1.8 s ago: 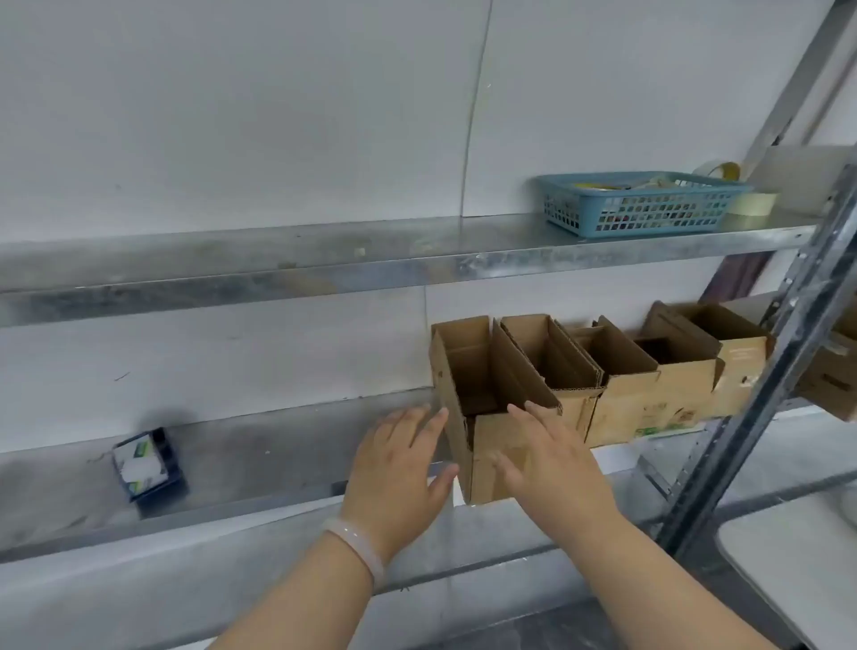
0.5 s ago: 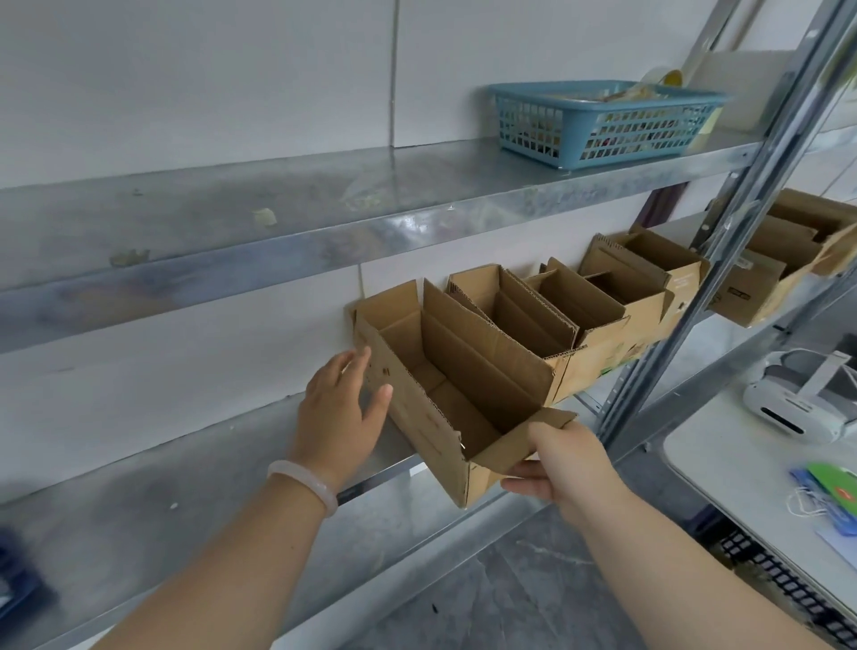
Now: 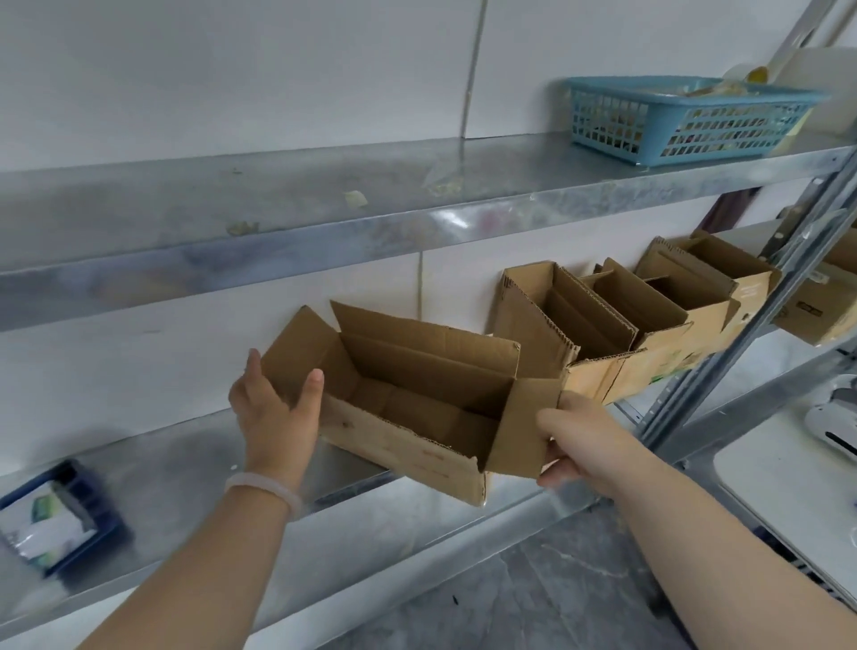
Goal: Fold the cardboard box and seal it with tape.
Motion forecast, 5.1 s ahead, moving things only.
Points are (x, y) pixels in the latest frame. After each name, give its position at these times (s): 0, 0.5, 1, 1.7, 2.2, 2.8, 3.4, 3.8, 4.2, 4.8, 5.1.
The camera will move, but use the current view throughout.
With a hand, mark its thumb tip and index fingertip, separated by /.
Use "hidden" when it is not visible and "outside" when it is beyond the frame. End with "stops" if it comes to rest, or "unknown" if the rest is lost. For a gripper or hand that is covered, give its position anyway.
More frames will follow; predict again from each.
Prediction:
brown cardboard box with red print: (408, 405) (378, 392) (361, 400) (365, 397) (368, 395) (372, 401) (372, 403) (374, 404) (380, 398) (383, 410) (383, 410)
blue tape dispenser with tape roll: (56, 520) (56, 520) (56, 520) (56, 520) (56, 520) (56, 520) (56, 520) (56, 520) (56, 520) (53, 517) (74, 503)
left hand: (315, 370)/(251, 347) (294, 396)/(267, 370) (269, 419)/(256, 388) (287, 410)/(265, 395) (310, 413)/(240, 342) (308, 409)/(274, 362) (304, 409)/(283, 390) (323, 417)/(308, 387) (323, 418)/(307, 389) (35, 499)/(28, 539) (52, 506)/(72, 512)
right hand: (530, 421)/(530, 407) (458, 356)/(467, 341) (444, 400)/(433, 375) (426, 369)/(432, 349) (414, 374)/(428, 286) (419, 366)/(421, 314) (430, 354)/(420, 338) (428, 347)/(418, 336) (370, 402)/(359, 377) (364, 402)/(368, 384) (366, 401)/(367, 379)

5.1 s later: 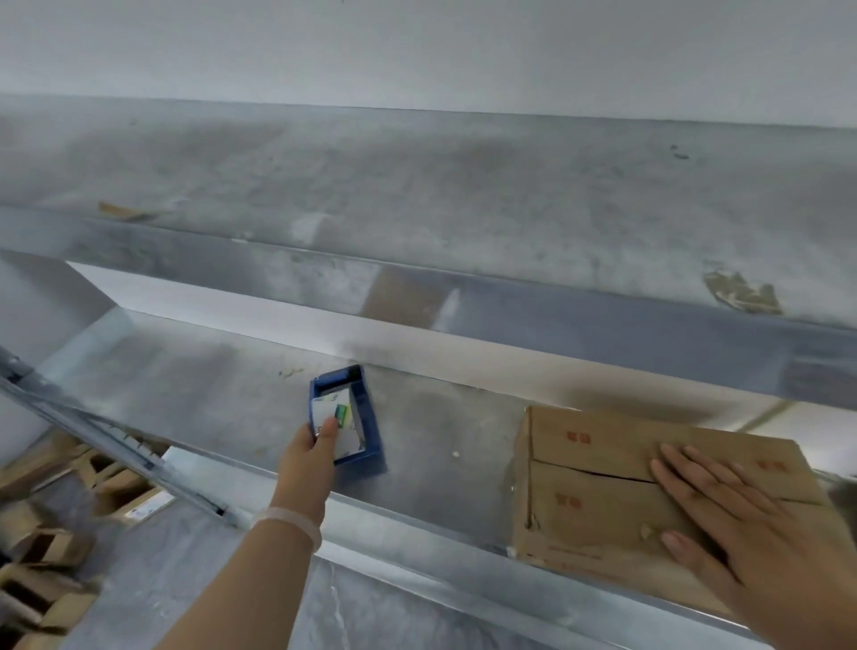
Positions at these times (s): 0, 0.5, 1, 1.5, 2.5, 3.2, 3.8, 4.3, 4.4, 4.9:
brown cardboard box with red print: (656, 507) (656, 507) (656, 507) (656, 507) (683, 554) (731, 561) stops
blue tape dispenser with tape roll: (343, 420) (556, 434) (720, 470) (818, 514) (643, 448) (654, 471) (655, 471) (695, 462) (697, 467) (685, 479)
left hand: (330, 415)/(339, 427) (502, 453)/(511, 420) (640, 479)/(670, 452) (700, 533)/(709, 522) (562, 471)/(575, 458) (606, 389)/(577, 357) (479, 346)/(521, 370) (483, 415)/(489, 416) (483, 428)/(491, 427) (489, 447)/(495, 451)
right hand: (661, 518)/(658, 470) (678, 512)/(658, 462) (769, 467)/(708, 439) outside/(782, 477) (660, 441)/(628, 409) (670, 467)/(608, 414) (651, 469)/(617, 411) (698, 459)/(654, 399) (699, 466)/(655, 405) (681, 478)/(639, 418)

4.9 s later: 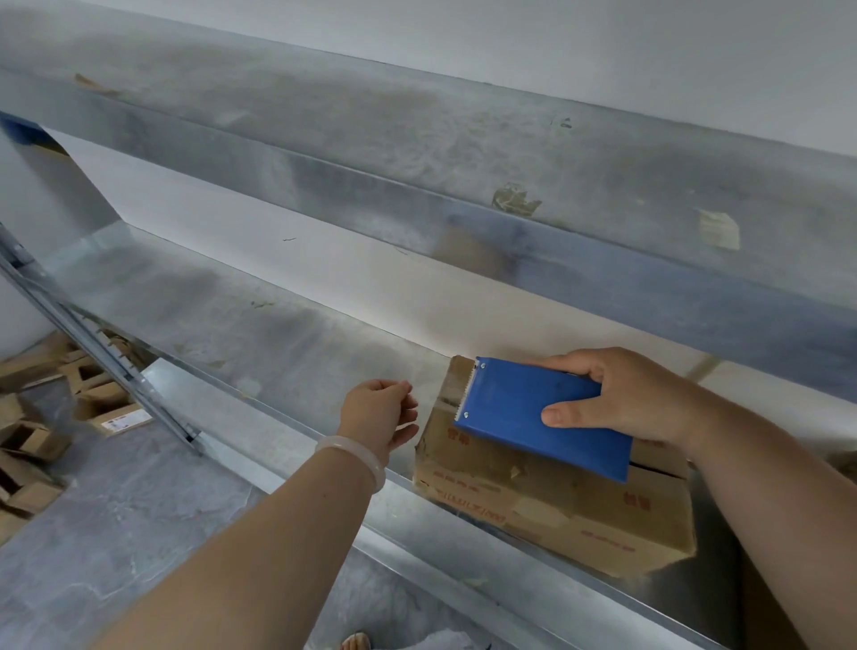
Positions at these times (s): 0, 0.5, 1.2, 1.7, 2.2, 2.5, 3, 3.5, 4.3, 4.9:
brown cardboard box with red print: (552, 480) (552, 480) (562, 472) (567, 471) (558, 471) (558, 474) (556, 475) (550, 464) (543, 459) (540, 455)
blue tape dispenser with tape roll: (542, 417) (539, 419) (545, 407) (554, 409) (617, 441) (612, 443) (626, 442) (658, 460) (656, 456) (707, 497)
left hand: (406, 384)/(412, 389) (446, 410)/(434, 405) (459, 374)/(468, 355) (455, 374)/(470, 360) (454, 369)/(469, 348) (502, 459)/(507, 364) (498, 458)/(505, 374) (491, 452)/(503, 371) (523, 393)/(519, 349) (515, 393)/(511, 349)
right hand: (541, 417)/(524, 366) (533, 416)/(521, 375) (537, 399)/(523, 350) (555, 395)/(542, 367) (611, 421)/(601, 393) (599, 425)/(586, 391) (623, 425)/(610, 393) (642, 439)/(626, 409) (642, 439)/(627, 407) (697, 485)/(681, 441)

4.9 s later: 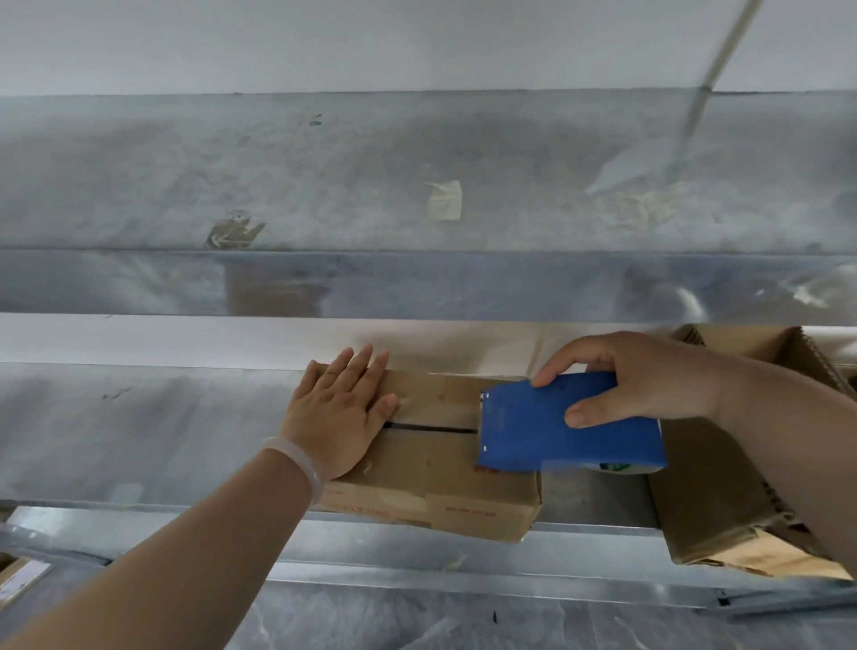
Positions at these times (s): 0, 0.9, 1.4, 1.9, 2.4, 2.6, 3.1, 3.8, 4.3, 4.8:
brown cardboard box with red print: (422, 449) (403, 448) (335, 444) (335, 443) (333, 441) (334, 441) (333, 440) (333, 440) (333, 443) (342, 446)
blue tape dispenser with tape roll: (569, 425) (630, 442) (538, 445) (597, 450) (549, 470) (533, 478) (569, 429) (553, 453) stops
left hand: (394, 393)/(386, 347) (467, 454)/(464, 378) (427, 406)/(417, 365) (428, 404)/(422, 357) (429, 404)/(423, 357) (430, 404)/(424, 356) (429, 400)/(423, 356) (429, 402)/(421, 356) (408, 395)/(409, 357) (310, 446)/(315, 399)
right hand: (559, 417)/(537, 382) (614, 435)/(587, 394) (527, 445)/(507, 405) (593, 447)/(558, 405) (514, 455)/(504, 423) (493, 456)/(485, 420) (563, 449)/(536, 384) (521, 525)/(537, 480) (442, 424)/(480, 377) (431, 415)/(463, 373)

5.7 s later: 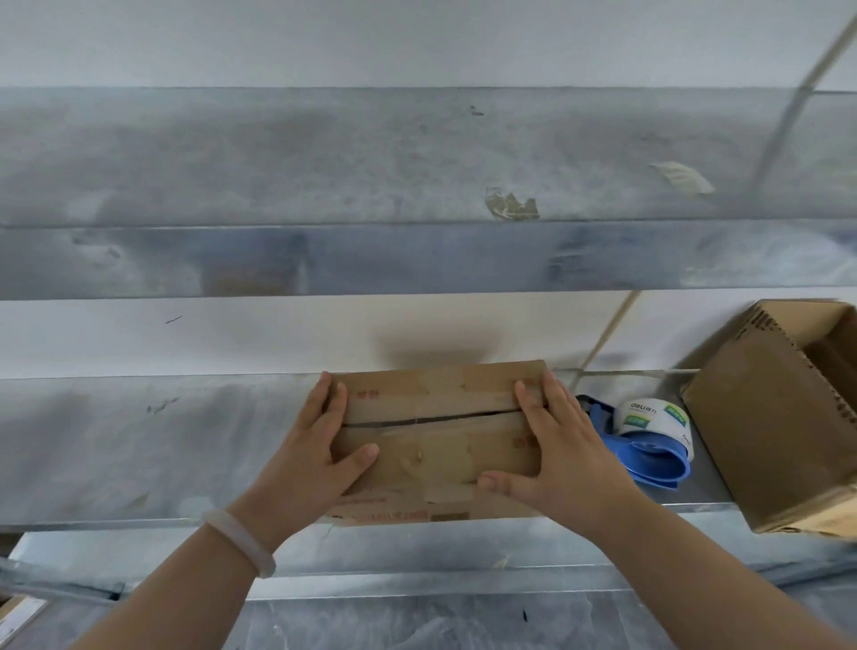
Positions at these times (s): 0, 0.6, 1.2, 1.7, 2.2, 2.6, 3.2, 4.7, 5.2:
brown cardboard box with red print: (435, 440) (453, 463) (533, 452) (577, 474) stops
blue tape dispenser with tape roll: (639, 441) (639, 441) (628, 439) (631, 453) (681, 412) (721, 408) (769, 462) (753, 523) (750, 519)
left hand: (376, 443)/(344, 379) (423, 524)/(388, 419) (558, 591)/(483, 443) (603, 532)/(568, 459) (752, 456)/(748, 464) (738, 465)/(734, 449) (684, 458)/(674, 442) (667, 451)/(658, 451) (637, 435)/(664, 452)
right hand: (485, 478)/(521, 373) (495, 482)/(489, 442) (659, 445)/(684, 372) (652, 481)/(676, 442) (716, 510)/(771, 443) (809, 388)/(765, 373) outside/(751, 406) (835, 596)/(814, 490) (837, 594)/(805, 475)

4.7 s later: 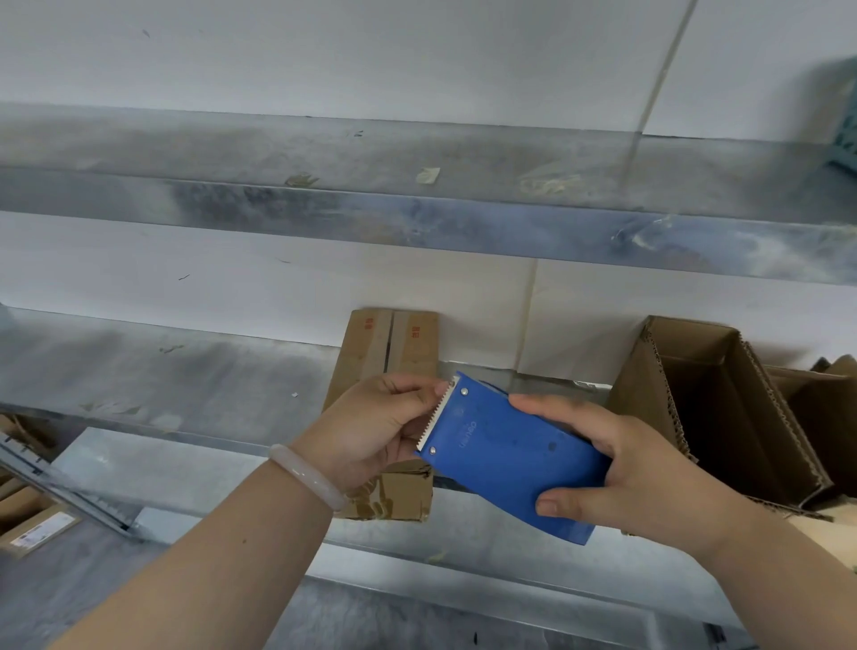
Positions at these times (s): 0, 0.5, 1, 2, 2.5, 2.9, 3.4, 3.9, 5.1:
blue tape dispenser with tape roll: (512, 456) (513, 454) (535, 450) (504, 475) (505, 473) (521, 474) (550, 482) (500, 486) (509, 503)
left hand: (447, 385)/(463, 396) (446, 381)/(464, 396) (339, 373)/(350, 383) (304, 446)/(311, 443) (388, 422)/(392, 382) (416, 443)/(424, 409) (415, 439)/(427, 404) stops
right hand: (533, 503)/(507, 406) (535, 502)/(513, 400) (565, 487)/(523, 394) (517, 502)/(478, 428) (518, 500)/(480, 431) (539, 501)/(497, 433) (547, 506)/(505, 438) (468, 496)/(452, 430) (482, 501)/(469, 450)

